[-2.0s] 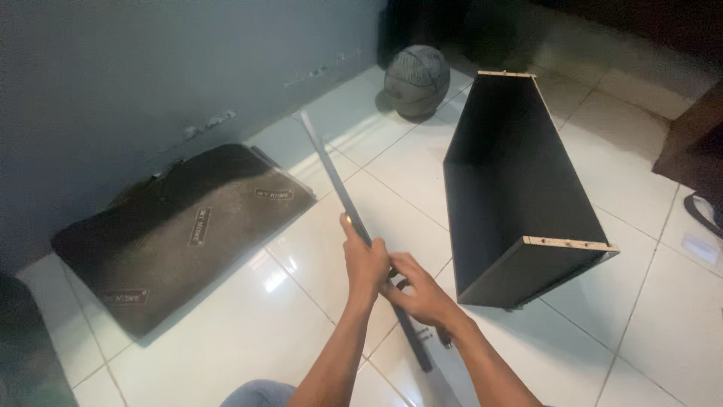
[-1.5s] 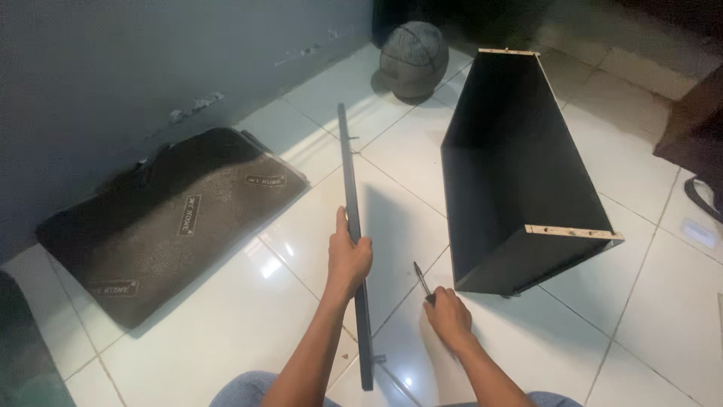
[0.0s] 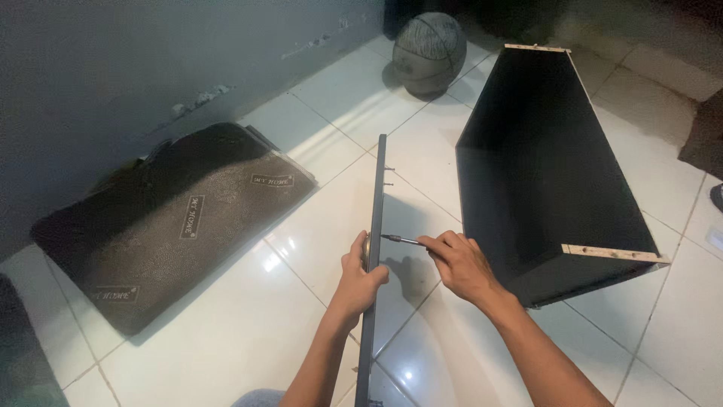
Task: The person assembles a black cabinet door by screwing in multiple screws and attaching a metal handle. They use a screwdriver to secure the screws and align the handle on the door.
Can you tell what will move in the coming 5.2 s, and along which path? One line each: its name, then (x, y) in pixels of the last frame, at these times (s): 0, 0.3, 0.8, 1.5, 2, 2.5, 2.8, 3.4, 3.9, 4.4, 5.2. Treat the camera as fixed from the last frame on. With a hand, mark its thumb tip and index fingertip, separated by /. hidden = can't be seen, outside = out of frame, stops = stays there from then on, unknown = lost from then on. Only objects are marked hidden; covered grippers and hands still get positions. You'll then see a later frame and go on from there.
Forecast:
black cabinet door with metal handle: (373, 262) (371, 261) (371, 260) (380, 257) (378, 255) (380, 255) (381, 255) (382, 256) (386, 256) (388, 256) (388, 273)
black-handled screwdriver: (423, 244) (420, 247) (424, 239) (432, 241) (428, 244) (433, 248) (432, 247) (432, 250) (436, 250) (437, 251) (434, 274)
left hand: (384, 273)/(361, 233) (380, 274)/(359, 233) (378, 277)/(362, 236) (389, 267)/(371, 234) (385, 268)/(369, 234) (387, 266)/(372, 231) (389, 268)/(372, 234) (390, 268)/(373, 235) (396, 270)/(378, 235) (397, 269)/(378, 233) (398, 305)/(371, 271)
right hand: (432, 255)/(418, 242) (429, 259)/(416, 244) (429, 250)/(425, 235) (440, 253)/(436, 238) (431, 255)/(425, 243) (434, 262)/(431, 242) (435, 261)/(429, 247) (432, 262)/(433, 250) (438, 263)/(431, 248) (437, 261)/(432, 249) (436, 289)/(430, 266)

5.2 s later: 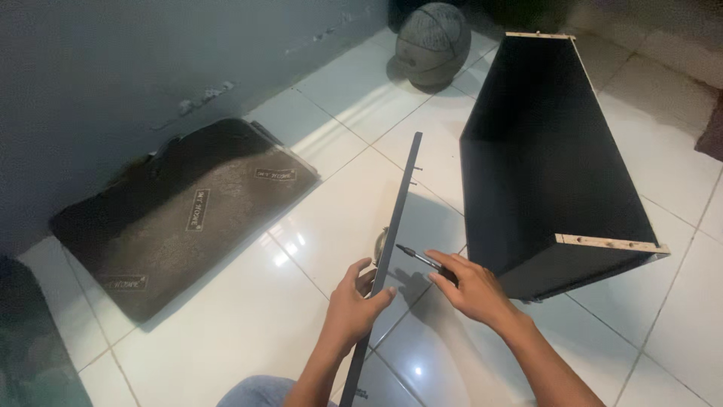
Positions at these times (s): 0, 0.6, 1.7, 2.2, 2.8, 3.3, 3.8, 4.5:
black-handled screwdriver: (430, 263) (423, 281) (420, 283) (419, 283) (420, 280) (422, 279) (426, 283) (429, 284)
left hand: (392, 293)/(368, 260) (386, 291)/(367, 260) (380, 288)/(363, 259) (379, 288)/(363, 259) (373, 293)/(369, 263) (377, 295)/(369, 257) (381, 298)/(371, 260) (388, 295)/(376, 260)
right hand: (432, 278)/(426, 255) (428, 295)/(417, 275) (422, 297)/(410, 275) (420, 297)/(410, 275) (420, 295)/(419, 274) (422, 294)/(419, 279) (432, 296)/(439, 285) (433, 297)/(438, 287)

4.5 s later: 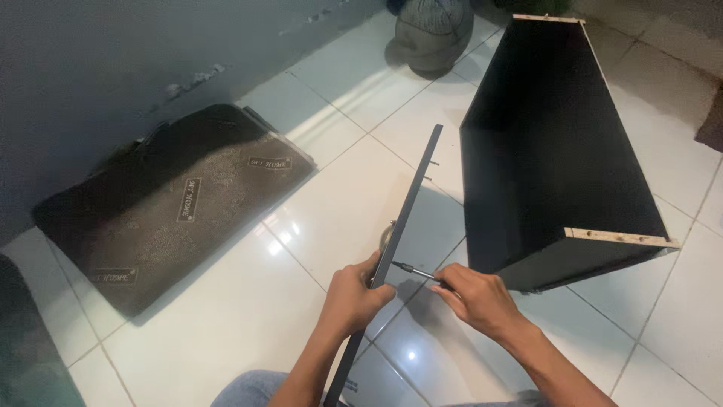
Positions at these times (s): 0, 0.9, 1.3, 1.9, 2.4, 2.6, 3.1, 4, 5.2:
black cabinet door with metal handle: (386, 259) (385, 257) (385, 254) (388, 255) (392, 259) (396, 255) (423, 232) (464, 224) (497, 212)
black-handled screwdriver: (429, 277) (427, 276) (426, 275) (438, 276) (441, 279) (454, 289) (470, 304) outside outside
left hand: (388, 290)/(375, 253) (384, 290)/(373, 254) (381, 292)/(371, 254) (383, 293)/(376, 253) (387, 289)/(379, 256) (399, 277)/(391, 242) (422, 249)/(411, 216) (399, 310)/(412, 246) (361, 158)/(398, 158)
right hand: (433, 290)/(439, 280) (434, 299)/(420, 270) (435, 295)/(418, 266) (426, 283)/(416, 272) (432, 282)/(430, 272) (448, 291)/(444, 283) (450, 299)/(450, 293) (560, 182)/(546, 169) (641, 190)/(565, 194)

